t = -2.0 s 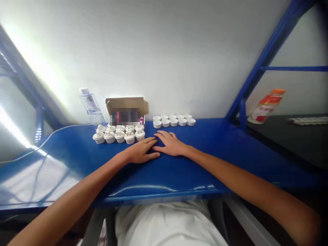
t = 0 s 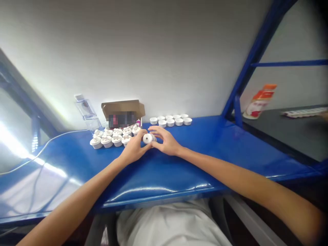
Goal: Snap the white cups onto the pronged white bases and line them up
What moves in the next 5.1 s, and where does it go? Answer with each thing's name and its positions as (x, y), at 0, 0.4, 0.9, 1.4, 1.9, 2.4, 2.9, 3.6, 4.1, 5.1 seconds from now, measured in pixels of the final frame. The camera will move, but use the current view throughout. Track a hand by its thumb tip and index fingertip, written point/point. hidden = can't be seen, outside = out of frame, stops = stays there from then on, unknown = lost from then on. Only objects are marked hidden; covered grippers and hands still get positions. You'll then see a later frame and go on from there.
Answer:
white cup: (148, 138) (151, 138) (148, 138) (154, 135) (152, 138) (155, 142) (152, 140) (153, 142) (155, 142) (159, 139)
left hand: (153, 144)/(150, 135) (156, 146)/(154, 131) (153, 149)/(147, 134) (149, 137)/(149, 134) (147, 135)/(149, 137) (151, 144)/(150, 138) (147, 134)/(148, 138) (151, 142)/(148, 139) (152, 141)/(149, 138) (156, 146)/(151, 138)
right hand: (152, 144)/(148, 131) (150, 141)/(151, 130) (152, 138)/(148, 133) (152, 141)/(152, 133) (152, 144)/(149, 135) (152, 134)/(152, 141) (150, 145)/(150, 137) (151, 138)/(152, 138) (151, 136)/(152, 138) (154, 130)/(153, 141)

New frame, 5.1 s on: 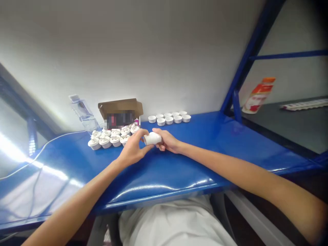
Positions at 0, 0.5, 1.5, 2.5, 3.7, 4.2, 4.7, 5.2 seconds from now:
white cup: (157, 138) (156, 137) (143, 121) (142, 116) stops
pronged white base: (149, 139) (148, 138) (145, 126) (143, 122) stops
white cup: (152, 119) (152, 119) hidden (154, 143) (151, 139) (153, 137) (152, 136) (155, 140)
pronged white base: (135, 128) (135, 128) (135, 128) (134, 133) (150, 145) (144, 138) (143, 137) (146, 140)
left hand: (154, 145)/(149, 137) (153, 142)/(147, 130) (153, 150)/(153, 147) (137, 138)/(137, 127) (154, 150)/(152, 137) (148, 137)/(148, 136) (146, 135)/(148, 135) (151, 146)/(149, 137)
right hand: (152, 129)/(152, 140) (152, 128)/(153, 136) (144, 123)/(143, 121) (155, 137)/(150, 139) (153, 145)/(150, 134) (155, 144)/(152, 133) (153, 145)/(151, 132) (153, 132)/(155, 142)

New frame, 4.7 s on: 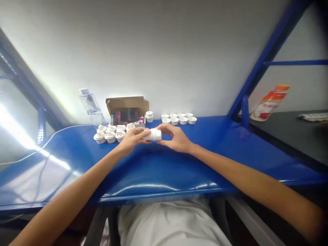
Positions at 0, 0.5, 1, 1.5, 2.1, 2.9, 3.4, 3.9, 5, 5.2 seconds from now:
white cup: (158, 135) (160, 138) (161, 137) (162, 138) (158, 129) (149, 118) stops
pronged white base: (149, 135) (152, 137) (153, 137) (153, 137) (158, 136) (149, 124) stops
white cup: (166, 121) (166, 121) (166, 121) (166, 121) (166, 121) (164, 124) (163, 138) (154, 136) (157, 135) (159, 136)
pronged white base: (129, 136) (129, 136) (129, 136) (129, 136) (129, 136) (131, 131) (146, 138) (153, 143) (148, 135) (150, 136)
left hand: (152, 133)/(153, 133) (156, 144)/(154, 135) (157, 141)/(154, 134) (158, 143)/(154, 135) (156, 148)/(156, 145) (137, 131)/(135, 129) (149, 143)/(150, 132) (156, 149)/(155, 135) (153, 140)/(149, 132) (155, 142)/(151, 133)
right hand: (158, 143)/(156, 131) (158, 131)/(159, 141) (161, 128)/(158, 132) (159, 130)/(159, 139) (159, 133)/(159, 128) (164, 127)/(162, 122) (165, 130)/(163, 130) (152, 140)/(151, 133) (155, 132)/(157, 132) (158, 125)/(155, 138)

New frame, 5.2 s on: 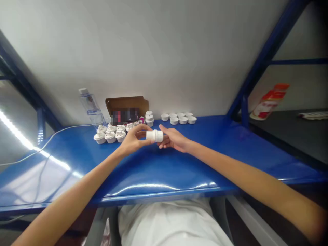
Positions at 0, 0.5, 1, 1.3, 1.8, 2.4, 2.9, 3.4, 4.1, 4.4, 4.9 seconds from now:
white cup: (159, 136) (158, 135) (157, 134) (156, 135) (161, 129) (156, 113) stops
pronged white base: (151, 136) (149, 135) (148, 134) (148, 135) (160, 135) (157, 119) stops
white cup: (165, 117) (165, 117) (165, 117) (165, 117) (165, 117) (162, 130) (160, 141) (161, 130) (158, 135) (158, 136) (159, 138)
pronged white base: (130, 127) (130, 127) (130, 127) (130, 127) (130, 127) (130, 127) (134, 131) (149, 137) stops
left hand: (155, 142)/(151, 133) (154, 138)/(150, 132) (152, 135)/(148, 131) (152, 134)/(148, 134) (156, 147)/(154, 147) (153, 145)/(152, 144) (136, 131)/(137, 128) (151, 141)/(151, 132) (154, 140)/(150, 131) (153, 135)/(152, 134) (155, 140)/(152, 135)
right hand: (159, 125)/(155, 138) (157, 131)/(157, 124) (155, 136)/(155, 129) (156, 135)/(155, 134) (160, 131)/(161, 127) (163, 122)/(160, 112) (162, 137)/(160, 136) (160, 135)/(158, 127) (159, 142)/(155, 130) (161, 142)/(155, 134) (157, 138)/(156, 137)

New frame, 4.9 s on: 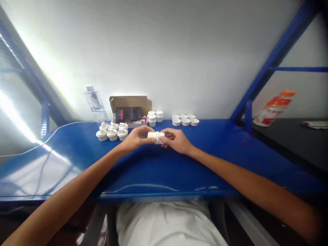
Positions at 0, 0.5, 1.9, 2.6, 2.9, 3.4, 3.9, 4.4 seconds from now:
white cup: (161, 138) (162, 137) (160, 118) stops
pronged white base: (153, 137) (153, 137) (160, 124) stops
white cup: (176, 122) (176, 122) (172, 132) (163, 126) (156, 139) (162, 136) stops
pronged white base: (122, 134) (122, 134) (132, 135) (152, 142) (155, 144) (153, 137) stops
left hand: (156, 140)/(154, 134) (160, 143)/(155, 134) (135, 139)/(135, 133) (157, 150)/(155, 135) (159, 152)/(156, 136) (157, 142)/(157, 136) stops
right hand: (159, 138)/(158, 137) (159, 134)/(158, 137) (171, 131)/(169, 129) (164, 133)/(161, 122) (158, 148)/(152, 137) (161, 147)/(162, 132) (161, 146)/(161, 134) (160, 145)/(160, 134)

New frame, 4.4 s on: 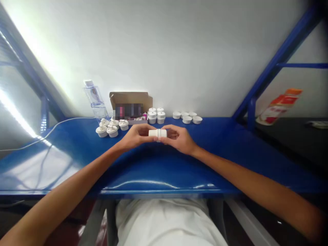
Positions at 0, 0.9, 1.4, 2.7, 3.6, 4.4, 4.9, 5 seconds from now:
white cup: (163, 135) (163, 135) (164, 134) (174, 124) (168, 111) stops
pronged white base: (154, 135) (154, 134) (155, 135) (171, 130) (168, 116) stops
white cup: (187, 120) (187, 120) (187, 120) hidden hidden hidden (170, 128) (167, 131)
pronged white base: (124, 125) (124, 125) (124, 125) (124, 125) (124, 125) (134, 128) (151, 138) (151, 138)
left hand: (157, 139)/(158, 132) (159, 133)/(157, 132) (160, 140)/(156, 132) (159, 144)/(159, 137) (129, 126)/(127, 119) (137, 131)/(139, 127) (155, 141)/(155, 132) (156, 142)/(156, 132)
right hand: (160, 142)/(160, 131) (161, 145)/(162, 133) (162, 136)/(162, 133) (170, 125)/(171, 122) unknown

